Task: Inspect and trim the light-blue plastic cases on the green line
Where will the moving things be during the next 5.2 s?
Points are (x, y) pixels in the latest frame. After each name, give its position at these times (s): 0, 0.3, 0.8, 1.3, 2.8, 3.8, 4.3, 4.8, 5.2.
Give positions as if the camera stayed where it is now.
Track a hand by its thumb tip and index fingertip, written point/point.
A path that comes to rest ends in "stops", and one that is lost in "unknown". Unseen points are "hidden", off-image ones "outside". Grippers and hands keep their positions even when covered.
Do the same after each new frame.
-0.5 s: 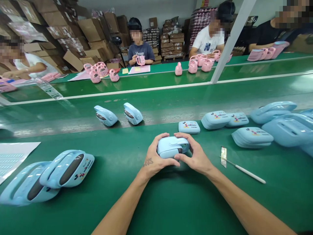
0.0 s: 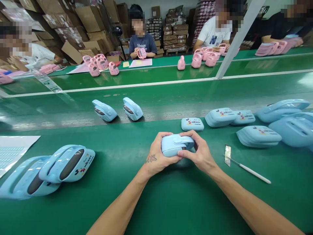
light-blue plastic case with handle: (176, 146) (177, 145) (179, 148) (186, 156) (187, 156) (185, 156) (184, 153) (175, 145) (172, 144)
small flat trimming blade: (227, 155) (227, 155) (227, 155) (227, 155) (203, 168) (198, 167) (225, 146) (226, 143) (226, 143)
white-handled pick tool: (250, 171) (250, 171) (250, 171) (253, 156) (249, 173) (249, 173) (249, 173) (243, 171) (274, 175)
left hand: (183, 157)/(172, 137) (183, 156)/(173, 137) (183, 158)/(176, 138) (190, 167)/(185, 145) (194, 170)/(184, 146) (193, 169)/(183, 146) (191, 164)/(181, 143) (178, 147)/(166, 134) (167, 142)/(161, 133)
right hand: (178, 152)/(181, 140) (178, 152)/(181, 140) (223, 137)/(221, 136) (251, 157)/(247, 153) (192, 169)/(189, 170) (191, 162)/(187, 170) (224, 149)/(229, 136) (238, 167)/(230, 162) (175, 154)/(174, 136)

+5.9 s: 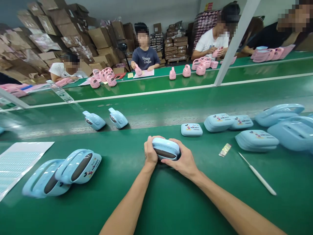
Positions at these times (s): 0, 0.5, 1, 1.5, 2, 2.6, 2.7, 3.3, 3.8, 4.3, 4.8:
light-blue plastic case with handle: (166, 149) (181, 142) (179, 141) (157, 130) (169, 136) (179, 146) (178, 145) (176, 142) (174, 103) (175, 99) (175, 99)
light-blue plastic case with handle: (292, 135) (292, 135) (292, 135) (292, 135) (292, 135) (292, 135) (292, 135) (292, 135) (292, 135) (292, 135) (298, 117)
white-handled pick tool: (258, 175) (258, 175) (258, 175) (168, 169) (212, 146) (209, 166) stops
left hand: (153, 134)/(164, 140) (156, 131)/(161, 129) (174, 157)/(165, 131) (161, 137)/(147, 131) (170, 146)/(160, 134) (177, 158)/(172, 140) (177, 158)/(172, 140) (177, 155)/(168, 136) (163, 142)/(160, 136) (163, 142)/(161, 137) (171, 148)/(172, 140)
right hand: (164, 159)/(170, 142) (175, 156)/(180, 134) (177, 156)/(180, 135) (163, 181)/(166, 170) (215, 155)/(210, 149) (192, 131)/(174, 137) (192, 131)/(175, 137) (184, 132)/(177, 136) (174, 99)/(176, 97) (274, 109)/(269, 100) (293, 107)/(282, 96)

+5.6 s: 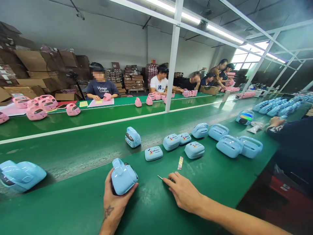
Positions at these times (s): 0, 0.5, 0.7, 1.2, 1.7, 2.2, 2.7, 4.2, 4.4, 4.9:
light-blue plastic case with handle: (123, 177) (121, 175) (121, 177) (121, 177) (121, 176) (121, 176) (122, 176) (123, 177) (121, 176) (88, 184)
white-handled pick tool: (165, 180) (178, 162) (179, 166) (181, 177) (175, 189) (183, 162) (184, 168) stops
stack of light-blue Mickey covers: (194, 150) (194, 150) (194, 150) (194, 150) (194, 150) (194, 150) (193, 151) (192, 152) (190, 152) (123, 171)
left hand: (134, 181)/(115, 168) (132, 178)/(113, 168) (132, 179)/(113, 168) (132, 181)/(114, 169) (133, 180)/(114, 168) (133, 178)/(114, 167) (133, 178)/(115, 166) (134, 181)/(116, 167) (132, 181)/(113, 169) (101, 177)/(76, 181)
right hand: (172, 191)/(162, 180) (181, 166)/(176, 163) (171, 162)/(165, 154) (157, 162)/(149, 151) (177, 192)/(174, 189) (186, 165)/(183, 165) (201, 153)/(191, 142) (199, 159)/(189, 149) (194, 160)/(185, 148) (135, 176)/(123, 164)

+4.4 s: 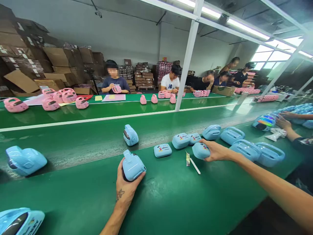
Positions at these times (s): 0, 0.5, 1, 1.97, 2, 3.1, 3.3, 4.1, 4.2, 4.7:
light-blue plastic case with handle: (133, 166) (105, 169) (111, 168) (112, 167) (113, 167) (132, 172) (134, 174) (147, 183) stops
stack of light-blue Mickey covers: (201, 151) (136, 161) (147, 158) (146, 159) (146, 159) (150, 155) stops
light-blue Mickey cover: hidden hidden hidden hidden hidden (152, 170) (144, 172) (154, 181) (155, 181) (142, 184)
left hand: (143, 171)/(126, 159) (116, 164)/(95, 165) (122, 165)/(102, 162) (124, 166)/(104, 162) (124, 166)/(104, 162) (139, 179)/(126, 158) (141, 183)/(130, 159) (144, 182)/(146, 168) (147, 183)/(147, 168) (135, 180)/(150, 170)
right hand: (204, 160)/(195, 147) (145, 168)/(134, 155) (153, 165)/(144, 152) (153, 162)/(140, 156) (153, 162)/(141, 156) (151, 176)/(148, 156) (145, 185)/(144, 161) (151, 208)/(148, 165) (151, 208)/(148, 166) (163, 184)/(160, 158)

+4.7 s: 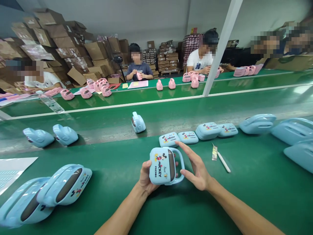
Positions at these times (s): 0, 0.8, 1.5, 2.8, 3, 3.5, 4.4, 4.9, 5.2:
light-blue plastic case with handle: (166, 166) (165, 167) (164, 168) (170, 164) (170, 165) (163, 157) (172, 162) (178, 169) (177, 167)
light-blue Mickey cover: (159, 166) (172, 167) (171, 169) hidden hidden (160, 164) (179, 171) hidden hidden
left hand: (152, 161)/(168, 155) (169, 167)/(162, 150) (170, 165)/(162, 151) (177, 177)/(168, 155) (175, 176)/(168, 155) (158, 156)/(156, 151) (176, 172)/(167, 154) (183, 178)/(174, 161) (183, 177)/(173, 159)
right hand: (181, 171)/(178, 145) (169, 191)/(168, 157) (167, 194)/(167, 157) (172, 174)/(172, 155) (172, 172)/(172, 156) (173, 166)/(174, 146) (191, 151)/(175, 149) (193, 146)/(175, 156) (191, 145)/(175, 153)

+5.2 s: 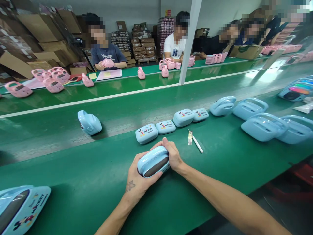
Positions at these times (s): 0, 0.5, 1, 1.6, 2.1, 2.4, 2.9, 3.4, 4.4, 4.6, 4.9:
light-blue plastic case with handle: (154, 162) (149, 158) (148, 160) (151, 162) (151, 162) (152, 163) (156, 166) (165, 164) (162, 142) (152, 106) (148, 109)
light-blue Mickey cover: hidden hidden hidden hidden hidden hidden hidden hidden (162, 150) (150, 111) (146, 113)
left hand: (160, 171)/(150, 155) (146, 178)/(137, 146) (156, 168)/(148, 151) (158, 170)/(153, 155) (157, 170)/(153, 155) (155, 170)/(153, 156) (163, 183)/(150, 151) (168, 182)/(159, 150) (152, 165)/(145, 148) (147, 160)/(147, 154) (149, 159)/(148, 154)
right hand: (164, 138)/(150, 149) (154, 173)/(147, 146) (156, 166)/(151, 142) (156, 168)/(154, 145) (157, 168)/(154, 146) (156, 166)/(155, 146) (163, 178)/(160, 152) (179, 144)/(164, 147) (170, 124)/(167, 131) (157, 93)/(155, 99) (147, 103)/(150, 101)

